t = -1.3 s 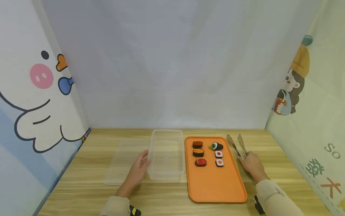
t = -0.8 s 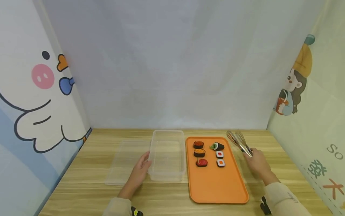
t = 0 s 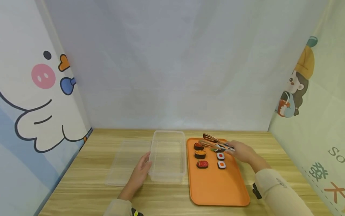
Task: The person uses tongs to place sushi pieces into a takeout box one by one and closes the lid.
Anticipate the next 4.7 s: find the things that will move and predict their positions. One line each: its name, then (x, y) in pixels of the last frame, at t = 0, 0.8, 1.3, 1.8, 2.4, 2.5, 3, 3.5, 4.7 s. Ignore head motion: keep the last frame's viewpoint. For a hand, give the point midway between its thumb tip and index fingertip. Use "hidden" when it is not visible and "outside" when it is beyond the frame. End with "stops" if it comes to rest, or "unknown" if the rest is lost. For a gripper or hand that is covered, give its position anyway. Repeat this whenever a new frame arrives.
metal tongs: (220, 145) (213, 146) (206, 135) (184, 137) (176, 140) (176, 140) (186, 137) (211, 135) (231, 147)
red roe gunkan sushi: (199, 146) (199, 145) (191, 133) (170, 135) (163, 140) (163, 140) (163, 143) stops
right hand: (220, 145) (216, 146) (210, 138) (189, 136) (179, 139) (179, 139) (188, 135) (214, 135) (234, 146)

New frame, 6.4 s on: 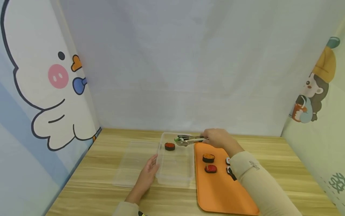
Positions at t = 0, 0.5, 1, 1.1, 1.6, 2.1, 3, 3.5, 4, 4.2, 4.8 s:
metal tongs: (195, 139) (194, 140) (203, 137) (206, 138) (219, 146) (222, 153) (220, 143) (190, 143) (181, 147) (181, 147) (207, 141)
orange roe gunkan sushi: (209, 158) (209, 158) (209, 158) (209, 158) (209, 158) (209, 158) (203, 142) (175, 142) (169, 148) (170, 153) (170, 152)
right hand: (199, 140) (198, 138) (206, 137) (209, 137) (222, 146) (224, 152) (224, 143) (196, 142) (187, 145) (187, 145) (211, 140)

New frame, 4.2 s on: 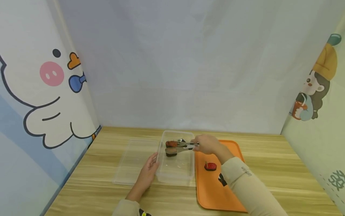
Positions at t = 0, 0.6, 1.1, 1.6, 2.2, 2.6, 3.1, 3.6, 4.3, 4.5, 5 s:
metal tongs: (183, 146) (209, 140) (229, 152) (239, 161) (248, 159) (246, 157) (217, 145) (203, 145) (209, 144) (216, 146) (229, 160)
maki roll with red center: (230, 159) (230, 159) (230, 159) (230, 159) (230, 159) (228, 154) (198, 143) (185, 144) (180, 156) stops
right hand: (189, 144) (212, 139) (232, 152) (241, 160) (250, 159) (247, 157) (221, 146) (207, 145) (212, 144) (220, 147) (231, 159)

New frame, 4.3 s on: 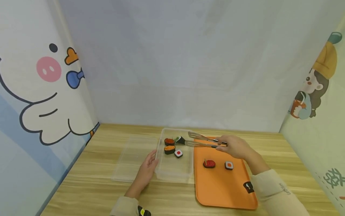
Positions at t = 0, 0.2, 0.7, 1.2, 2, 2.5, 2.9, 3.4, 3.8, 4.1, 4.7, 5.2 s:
metal tongs: (208, 142) (215, 143) (228, 158) (226, 164) (227, 157) (213, 150) (195, 152) (183, 155) (184, 159) (188, 155) (215, 152) (240, 161)
red-topped sushi with garnish: (209, 164) (209, 164) (209, 164) (209, 164) (208, 155) (193, 148) (173, 153) (167, 158) (167, 164) (164, 169) stops
right hand: (211, 142) (219, 145) (230, 157) (229, 163) (231, 157) (218, 149) (200, 151) (190, 154) (191, 156) (196, 155) (219, 154) (243, 161)

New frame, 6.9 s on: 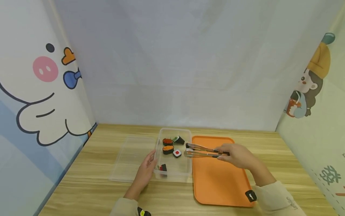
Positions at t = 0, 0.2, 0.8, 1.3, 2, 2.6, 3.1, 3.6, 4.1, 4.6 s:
metal tongs: (208, 152) (200, 152) (199, 152) (212, 148) (244, 148) (253, 157) (254, 159) (255, 160) stops
maki roll with orange center: (189, 151) (182, 152) (181, 163) stops
right hand: (212, 151) (205, 151) (204, 151) (215, 149) (242, 150) (250, 155) (250, 157) unknown

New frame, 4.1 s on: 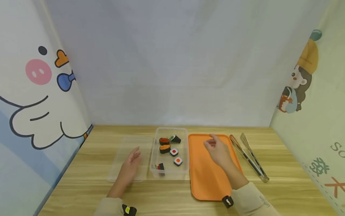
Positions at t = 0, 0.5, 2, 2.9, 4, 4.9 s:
clear plastic lid: (129, 158) (129, 158) (131, 159) (129, 159) (135, 140) (163, 128)
left hand: (141, 149) (118, 151) (114, 161) (109, 164) (115, 147) (144, 135)
right hand: (202, 136) (156, 154) (137, 172) (138, 169) (147, 149) (183, 137)

